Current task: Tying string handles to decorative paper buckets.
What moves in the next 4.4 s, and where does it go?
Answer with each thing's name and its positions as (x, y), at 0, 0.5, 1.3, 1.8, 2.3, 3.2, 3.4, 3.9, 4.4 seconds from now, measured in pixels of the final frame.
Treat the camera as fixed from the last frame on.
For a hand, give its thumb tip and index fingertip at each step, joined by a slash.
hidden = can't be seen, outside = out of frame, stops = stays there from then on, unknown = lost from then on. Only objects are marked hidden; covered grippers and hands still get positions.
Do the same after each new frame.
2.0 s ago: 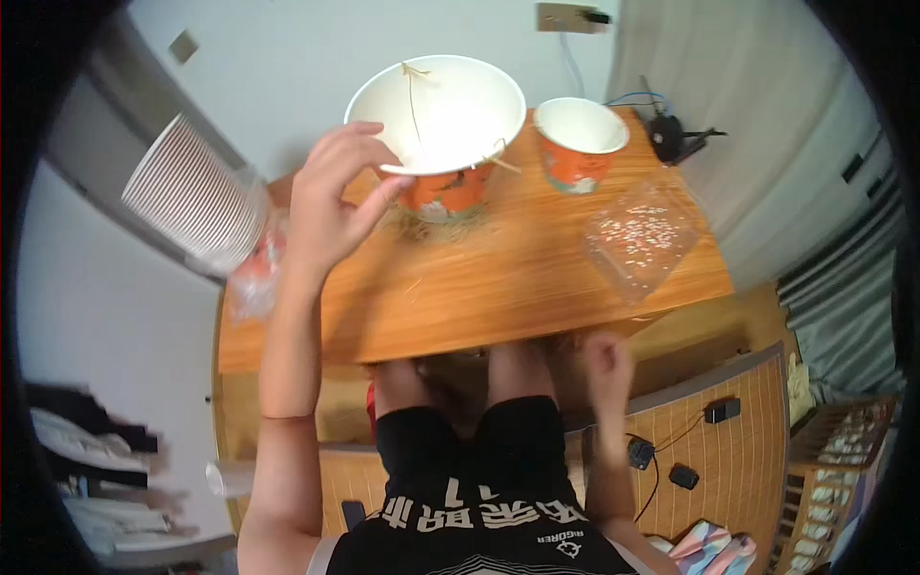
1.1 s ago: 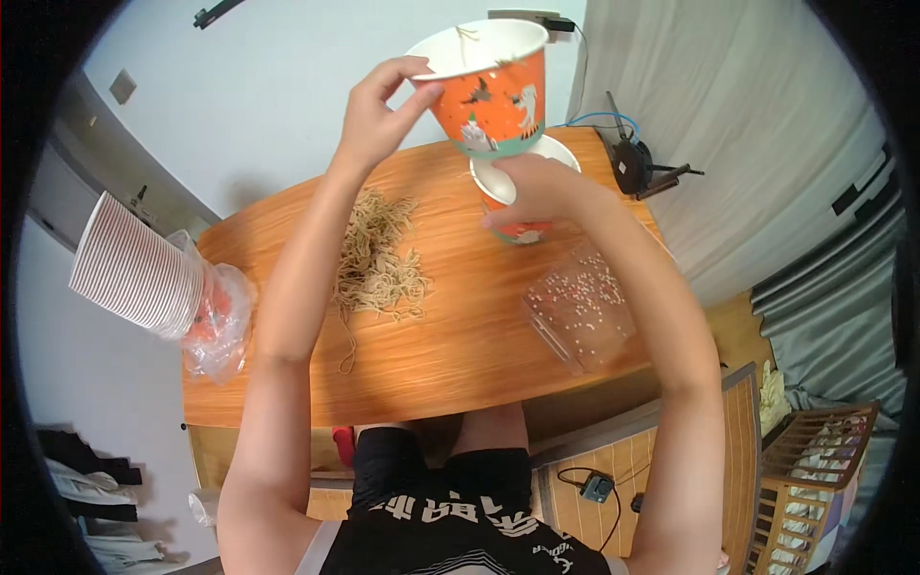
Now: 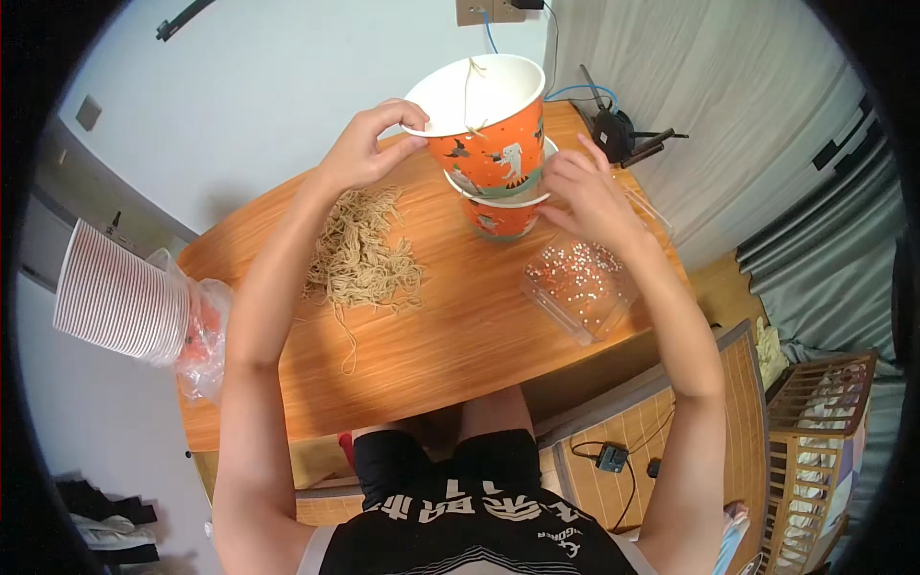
orange paper bucket with string handle: (483, 124) (504, 149) (510, 159) stops
orange Halloween paper bucket: hidden hidden hidden (65, 258) (64, 266) (63, 265) (43, 278) (267, 435) (403, 422)
left hand: (423, 138)/(418, 132) (448, 176)/(471, 153) (127, 348)/(112, 316) (67, 274)/(70, 265) (59, 287)/(59, 278) (57, 282)/(58, 265) unknown
right hand: (547, 208)/(550, 190) (595, 180)/(585, 160) outside (415, 474)/(403, 468) (484, 445)/(470, 437) (438, 444)/(422, 439) (433, 442)/(416, 438) (416, 450)/(424, 423) (432, 413)/(446, 400)

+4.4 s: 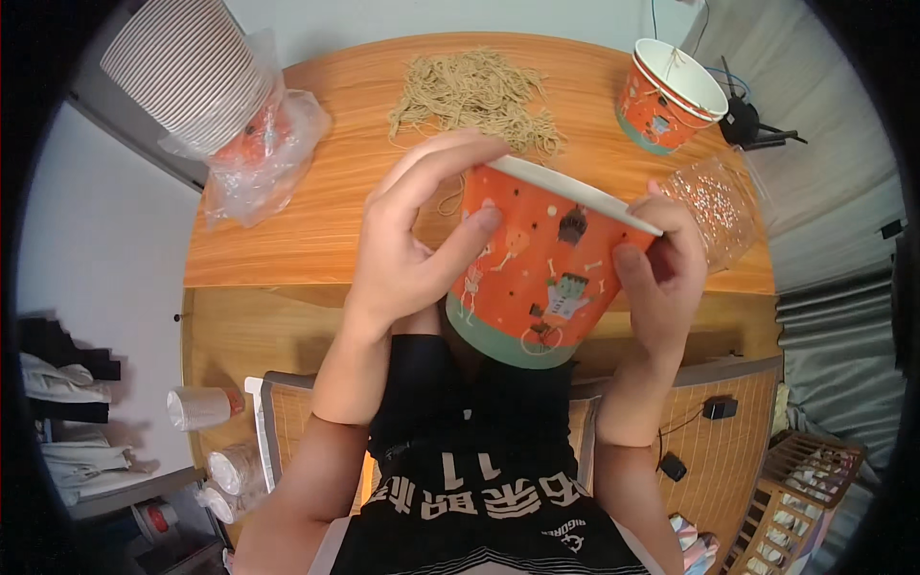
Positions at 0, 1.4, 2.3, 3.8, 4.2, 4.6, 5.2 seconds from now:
orange Halloween paper bucket: (546, 259) (608, 218) (581, 211) (581, 211) (581, 211) (581, 211) (524, 207)
piece of twine: (448, 201) (448, 201) (341, 137) (422, 244) stops
piece of twine: hidden hidden hidden (515, 124) (457, 196) (464, 225) (434, 289)
left hand: (492, 215)/(497, 155) (422, 216)/(416, 193) (306, 115)/(312, 108) (261, 176)/(253, 172) (472, 206)/(487, 167) (456, 230)/(458, 226) (474, 273)/(472, 257)
right hand: (598, 251)/(624, 236) (649, 285)/(649, 269) (440, 307)/(458, 262) (542, 114)/(548, 106) (480, 213)/(465, 176) (598, 285)/(621, 220) (524, 257)/(530, 231)

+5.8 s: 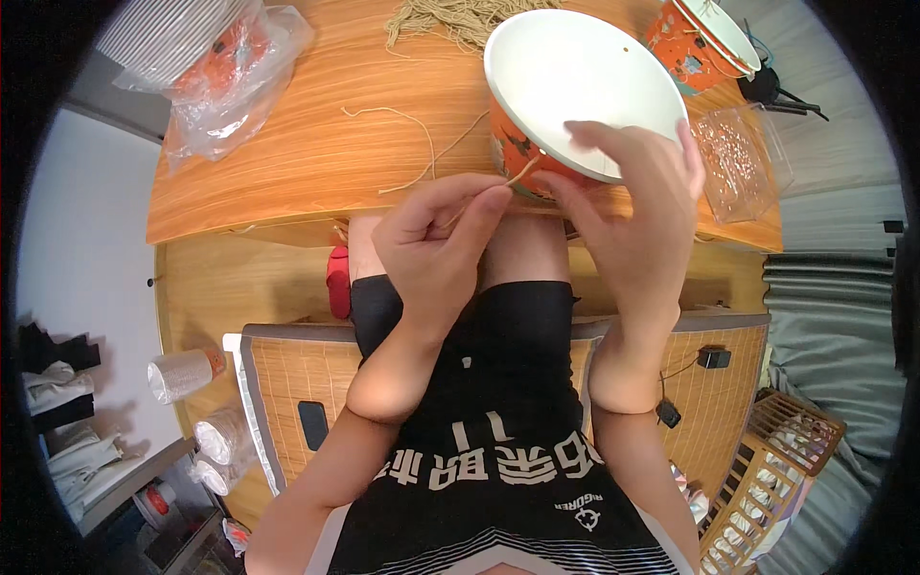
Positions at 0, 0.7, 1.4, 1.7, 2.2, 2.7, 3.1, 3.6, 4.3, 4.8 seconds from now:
piece of twine: (451, 216) (417, 220) (414, 213) (425, 210) (432, 215) (434, 228) (442, 227) (446, 223) (437, 171) (422, 133)
left hand: (492, 196)/(485, 179) (386, 181)/(365, 134) (370, 157)/(356, 135) (368, 166)/(351, 134) (321, 171)/(311, 84) (377, 167)/(380, 147) (394, 159)/(398, 138) (413, 174)/(410, 158) (406, 224)/(432, 181) (408, 207)/(447, 179)
right hand: (560, 176)/(584, 140) (456, 174)/(451, 154) (446, 168)/(448, 117) (459, 150)/(466, 127) (471, 145)/(479, 134) (466, 159)/(473, 157) (460, 173)/(466, 141) (460, 174)/(470, 161) (461, 195)/(466, 193) (472, 176)/(455, 211)

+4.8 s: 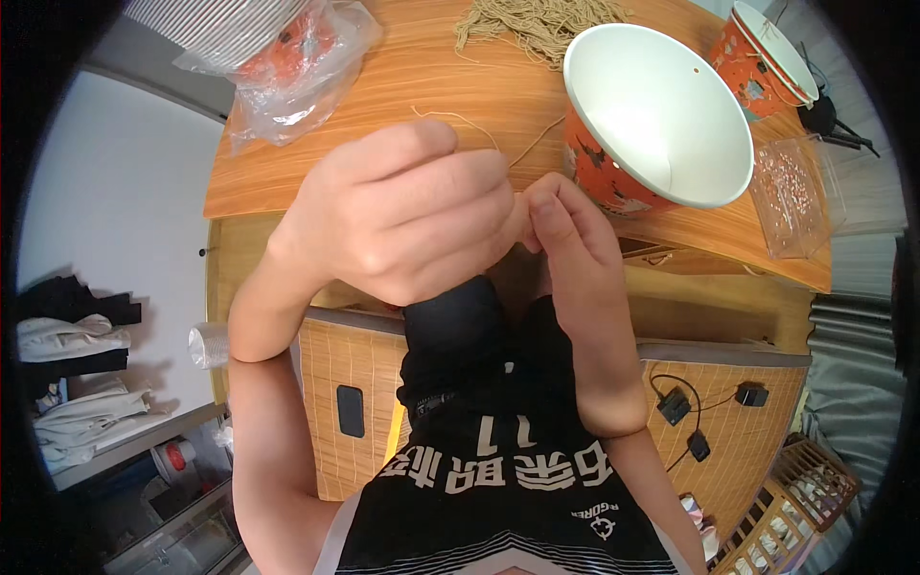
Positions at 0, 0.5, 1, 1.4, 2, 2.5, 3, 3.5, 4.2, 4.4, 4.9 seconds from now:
piece of twine: (493, 144) (503, 189) (510, 176) (488, 156) (602, 175) (603, 171) (608, 161) (612, 169) (613, 163) (607, 160) (599, 149)
left hand: (475, 214)/(515, 192) (498, 242)/(470, 186) (512, 244)/(514, 224) (524, 196)/(517, 177) (602, 190)/(573, 181) (600, 188)/(570, 179) (605, 178)/(580, 166) (600, 200)/(588, 192) (591, 172)/(585, 157) (589, 176)/(586, 167) (602, 164)/(595, 164)
right hand: (539, 191)/(519, 223) (544, 187)/(521, 209) (519, 220)/(502, 228) (535, 326)/(568, 277) (659, 207)/(675, 174) (694, 151)/(682, 134) (646, 166)/(637, 149) (678, 128)/(681, 114) (590, 210)/(600, 205) (577, 218)/(591, 209) (552, 192)/(551, 174)

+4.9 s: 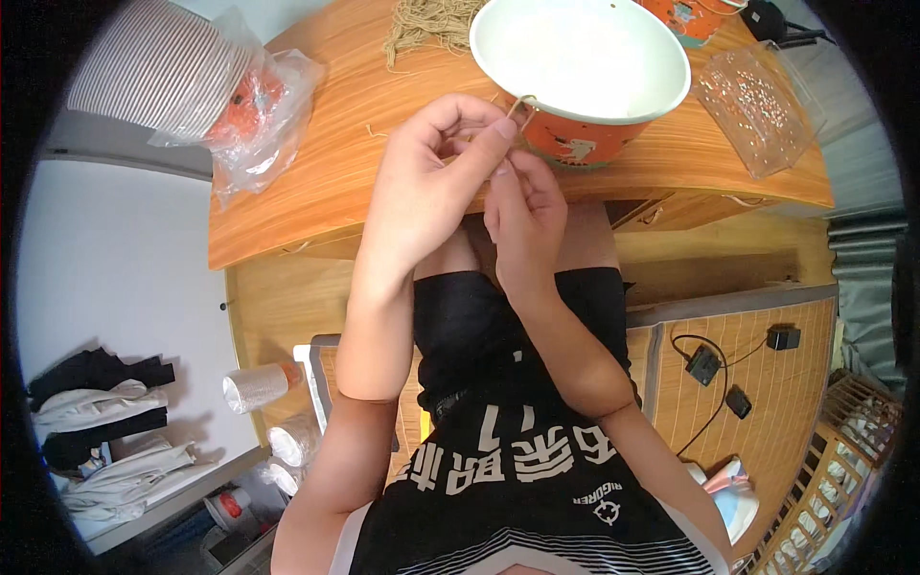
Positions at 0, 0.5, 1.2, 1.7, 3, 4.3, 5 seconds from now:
piece of twine: (517, 115) (527, 150) (533, 152) (544, 131) (544, 134) (542, 129) (559, 134)
left hand: (512, 127)/(511, 130) (520, 140)/(531, 138) (518, 126)/(529, 124) (470, 137)/(477, 118) (526, 158)/(542, 144) (548, 164)/(540, 141) (545, 153)/(540, 136)
right hand: (492, 170)/(488, 154) (512, 196)/(514, 189) (515, 189)/(522, 179) (570, 168)/(560, 164) (545, 178)/(560, 153) (548, 143)/(547, 130) (573, 158)/(562, 131)

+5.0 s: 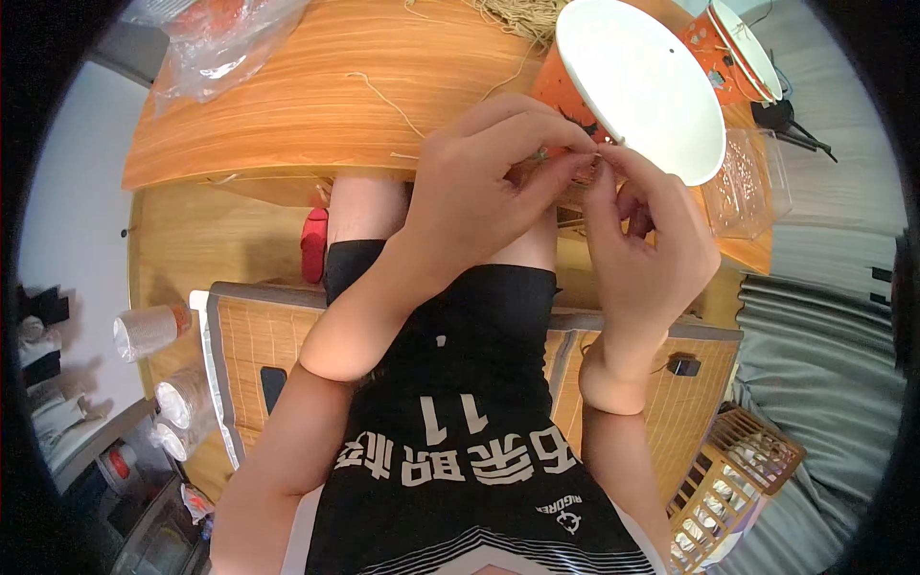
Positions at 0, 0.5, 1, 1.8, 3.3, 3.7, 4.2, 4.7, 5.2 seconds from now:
orange Halloween paper bucket: (632, 95) (632, 95) (632, 95) (632, 95) (632, 95) (625, 107) (626, 117) (628, 132) (628, 145)
piece of twine: (601, 149) (609, 150) (617, 151) (588, 143) (587, 160) (589, 187) (586, 202) (585, 208) (577, 206)
left hand: (576, 160)/(583, 143) (591, 161)/(597, 143) (588, 169)/(599, 154) (567, 148)/(563, 142) (581, 140)/(574, 124) (574, 161)/(570, 151) (564, 165)/(566, 155) (562, 165)/(578, 166) (561, 167)/(572, 165)
right hand: (600, 176)/(608, 149) (622, 170)/(622, 158) (634, 168)/(626, 156) (566, 182)/(563, 149) (571, 190)/(589, 156) (575, 220)/(591, 170) (576, 238)/(587, 172) (560, 250)/(583, 196) (570, 242)/(570, 208)

